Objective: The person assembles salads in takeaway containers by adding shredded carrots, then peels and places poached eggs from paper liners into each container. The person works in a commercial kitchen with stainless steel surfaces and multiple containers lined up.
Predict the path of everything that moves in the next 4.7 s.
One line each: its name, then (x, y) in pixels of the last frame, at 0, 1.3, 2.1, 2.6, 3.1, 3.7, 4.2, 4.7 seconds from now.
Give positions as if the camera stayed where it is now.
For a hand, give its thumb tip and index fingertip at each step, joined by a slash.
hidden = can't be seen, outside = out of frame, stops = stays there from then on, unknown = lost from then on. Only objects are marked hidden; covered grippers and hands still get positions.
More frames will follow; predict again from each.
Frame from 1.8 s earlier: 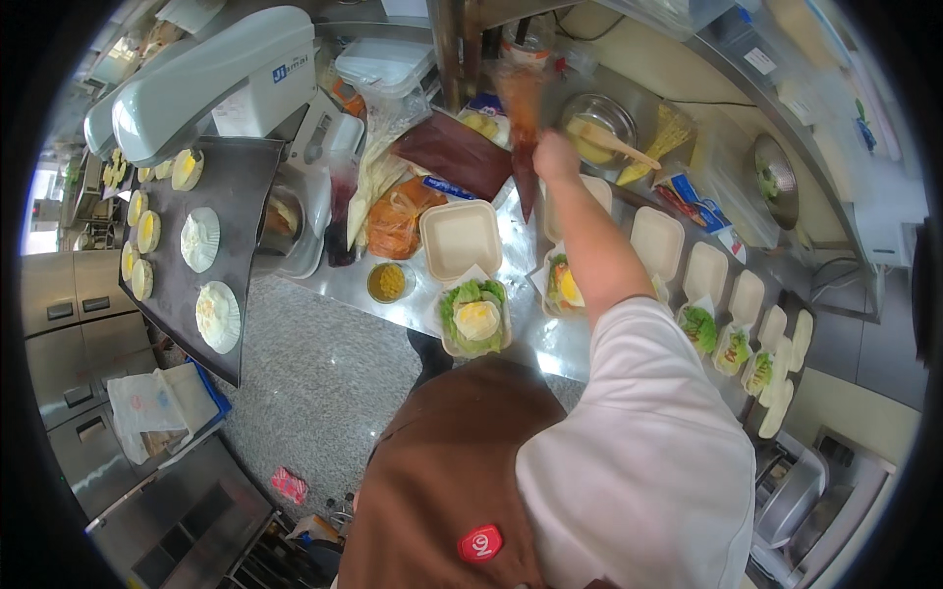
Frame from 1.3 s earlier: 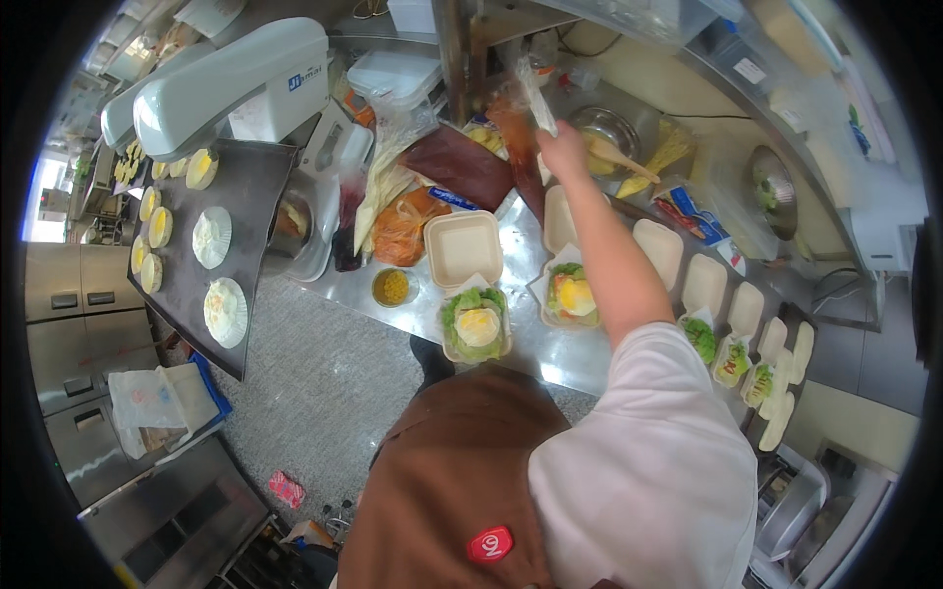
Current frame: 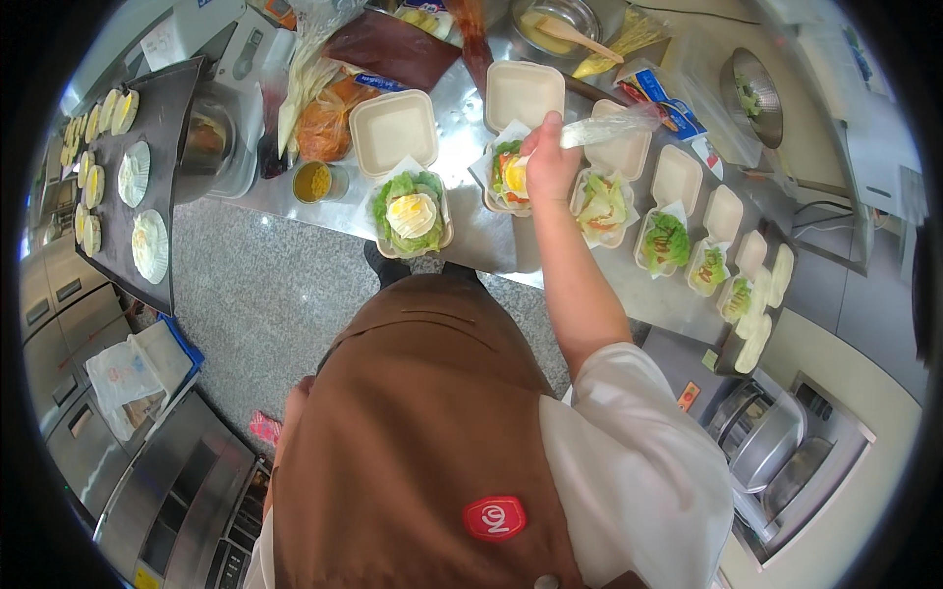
piping bag of white sauce: (584, 133) (580, 143) (601, 155) (578, 120) (464, 15) (456, 28) stops
left hand: (322, 386)/(317, 385) (321, 381)/(318, 381) (325, 382)/(322, 382) (332, 382)/(328, 383) (325, 418)/(323, 418) (346, 383)/(351, 378) (240, 347)/(247, 328) (114, 220)/(114, 208)
right hand: (553, 114)/(534, 142) (545, 129)/(534, 151) (565, 136)/(556, 156) (522, 123)/(534, 117) (441, 68)/(459, 56) (489, 309)/(493, 307) (463, 317)/(470, 311) (431, 345)/(445, 341)

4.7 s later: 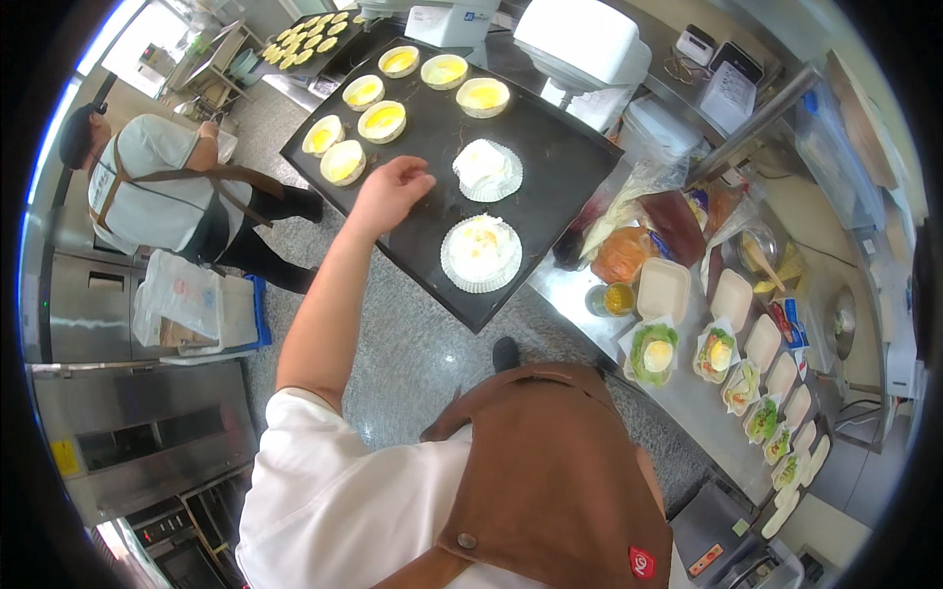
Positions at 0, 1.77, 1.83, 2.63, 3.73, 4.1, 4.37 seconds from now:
white paper liner with egg scraps: (480, 252) (513, 279) (511, 279) (554, 381) outside (554, 588) (583, 407)
left hand: (427, 181)/(420, 167) (505, 280)/(504, 265) (503, 279)/(501, 257) (519, 412)/(544, 329) outside outside (476, 378)/(476, 336)
right hand: (618, 451)/(622, 452) (514, 298)/(521, 271) (512, 298)/(518, 270) (614, 420)/(614, 363) outside outside (738, 434)/(611, 392)

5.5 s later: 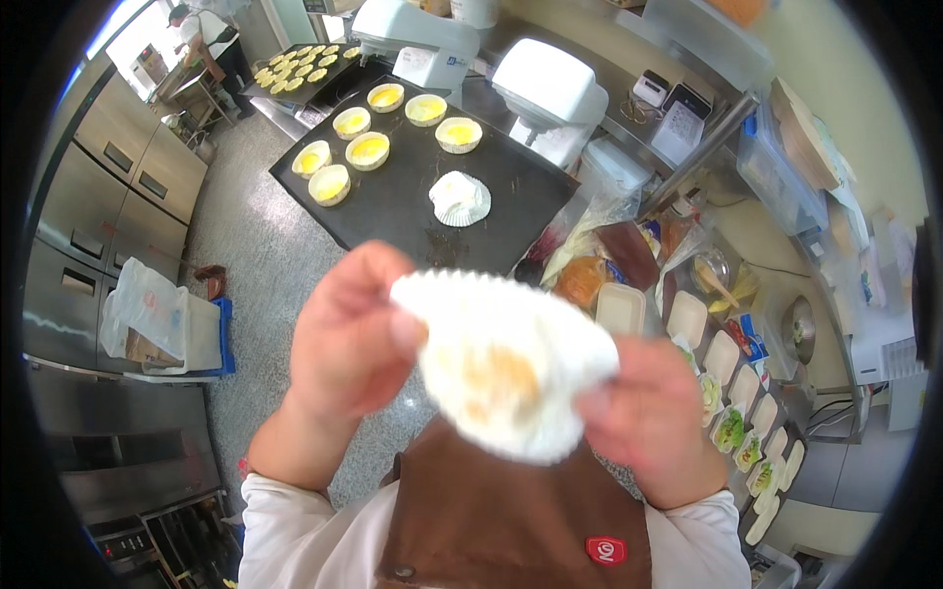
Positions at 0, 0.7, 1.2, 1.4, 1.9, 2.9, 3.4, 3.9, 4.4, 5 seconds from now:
white paper liner with egg scraps: (504, 365) (704, 537) (562, 388) (501, 222) (444, 221) stops
round cooked egg: (329, 184) (329, 184) (329, 184) (329, 184) (328, 186) (400, 260) (420, 266) stops
white fluted paper liner: (330, 187) (330, 187) (330, 187) (330, 187) (328, 188) (401, 257) (421, 263) (429, 263) (420, 269) (430, 268)
left hand: (411, 323)/(403, 295) outside/(684, 567) (493, 371)/(505, 343) (390, 235)/(415, 221) (315, 195)/(309, 185) (394, 236)/(407, 236) (418, 235)/(430, 245) (437, 257)/(442, 253) (436, 252)/(439, 254) (440, 263)/(445, 258)
right hand: (581, 394)/(536, 365) (773, 538)/(728, 552) (648, 390)/(611, 343) (549, 239)/(528, 214) (497, 324)/(501, 311) (421, 235)/(422, 234) (452, 237)/(449, 243) (461, 239)/(445, 247) (447, 250)/(448, 259) (464, 246)/(452, 249)

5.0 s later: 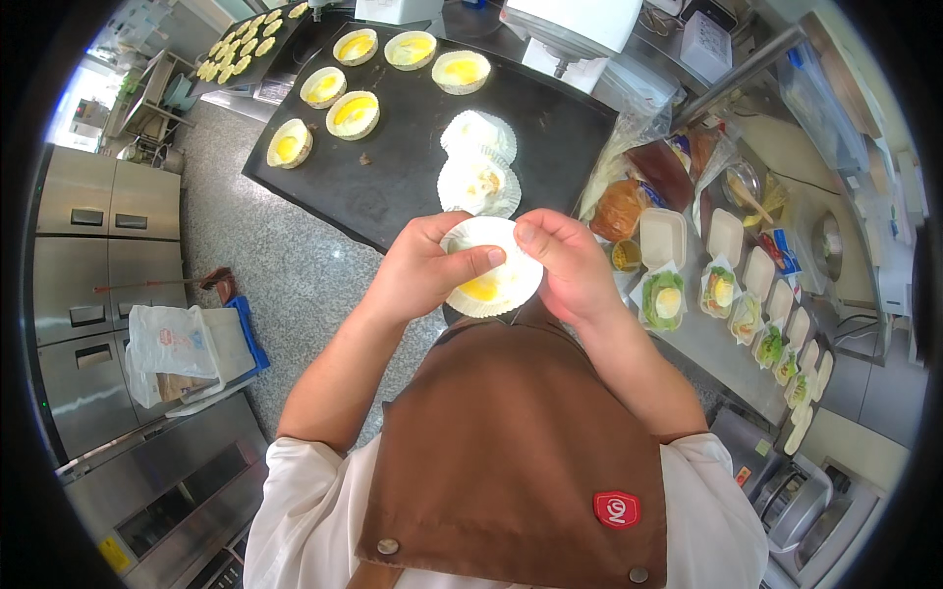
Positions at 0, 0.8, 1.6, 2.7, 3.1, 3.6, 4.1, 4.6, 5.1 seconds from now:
round cooked egg: (483, 275) (486, 270) (475, 280) (475, 257) (474, 251) (465, 276) (464, 278) (453, 281) (457, 288)
white fluted paper liner: (491, 267) (492, 264) (483, 271) (478, 254) (480, 244) (465, 267) (464, 269) (453, 270) (454, 274)
left hand: (499, 253)/(501, 242) (484, 245)/(494, 238) (480, 258)/(487, 255) (450, 219)/(467, 221) (441, 219)/(462, 219) (457, 242)/(468, 241) (454, 247)/(465, 246) (440, 240)/(454, 243) (452, 251)/(465, 252)
right hand: (525, 228)/(509, 233) (520, 229)/(507, 231) (513, 226)/(498, 236) (504, 214)/(493, 225) (520, 201)/(504, 210) (490, 221)/(477, 235) (488, 224)/(481, 235) (473, 236)/(471, 248) (471, 242)/(469, 249)

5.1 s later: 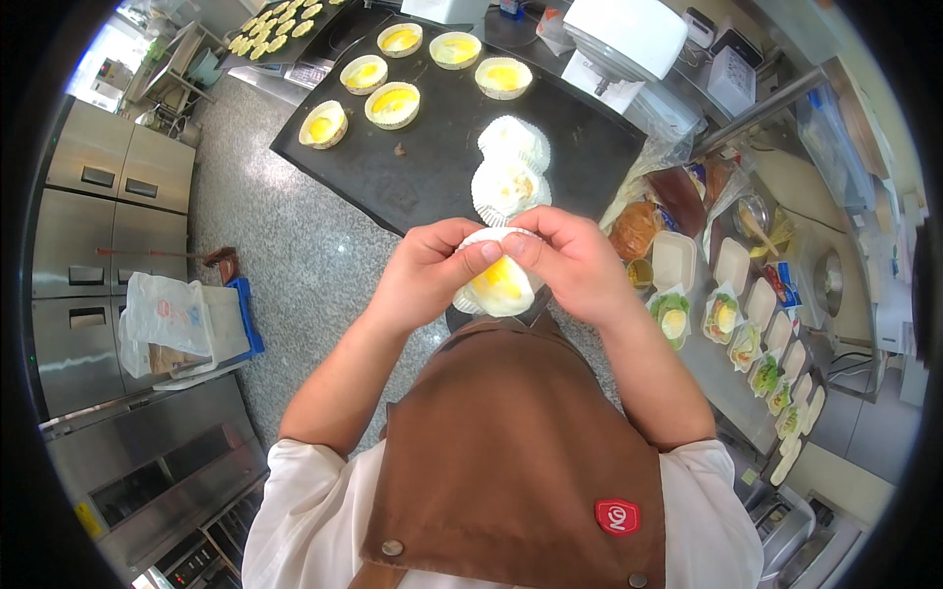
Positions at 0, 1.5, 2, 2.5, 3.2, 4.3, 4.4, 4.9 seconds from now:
round cooked egg: (500, 278) (511, 281) (510, 280) (512, 275) (517, 257) (426, 213) (417, 209) (395, 230)
white fluted paper liner: (497, 265) (503, 253) (499, 246) (499, 240) (493, 224) (529, 242) (542, 250) (459, 515)
left hand: (492, 245)/(502, 248) (499, 273)/(504, 259) (491, 266)/(501, 254) (483, 244)/(502, 246) (495, 256)/(498, 222) (441, 213)/(453, 188) (430, 210)/(443, 183) (407, 233)/(415, 204)
right hand: (512, 238)/(506, 245) (514, 234)/(511, 236) (516, 227)/(513, 235) (515, 220)/(512, 227) (529, 202)/(508, 204) (575, 203)/(536, 191) (585, 208)/(540, 192) outside

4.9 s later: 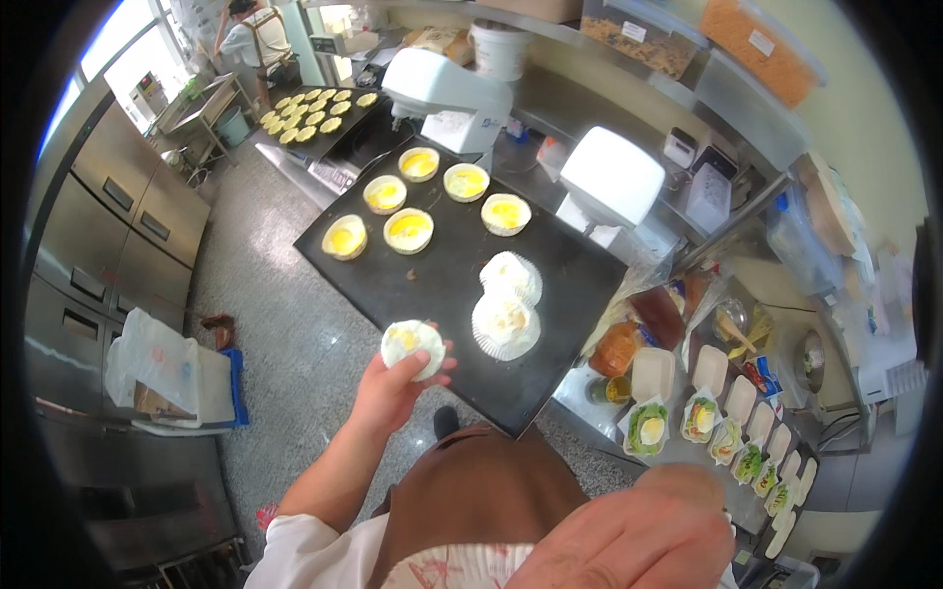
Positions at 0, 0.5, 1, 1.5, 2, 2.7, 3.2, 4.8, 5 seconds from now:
round cooked egg: (413, 349) (404, 356) (399, 360) (398, 363) (388, 363) (413, 358) (565, 416) (738, 466) (735, 463)
white fluted paper liner: (464, 567) (433, 587) outside outside outside (536, 345) stops
left hand: (423, 354)/(431, 328) (414, 360)/(423, 334) (410, 366)/(419, 340) (408, 369)/(417, 342) (397, 366)/(407, 341) (426, 373)/(437, 340) (559, 445)/(590, 404) (675, 496)/(670, 483) (681, 501)/(675, 487)
right hand: outside outside outside outside outside (565, 374)/(572, 351) (580, 475)/(587, 448) (743, 468)/(739, 468) (741, 465)/(736, 465)

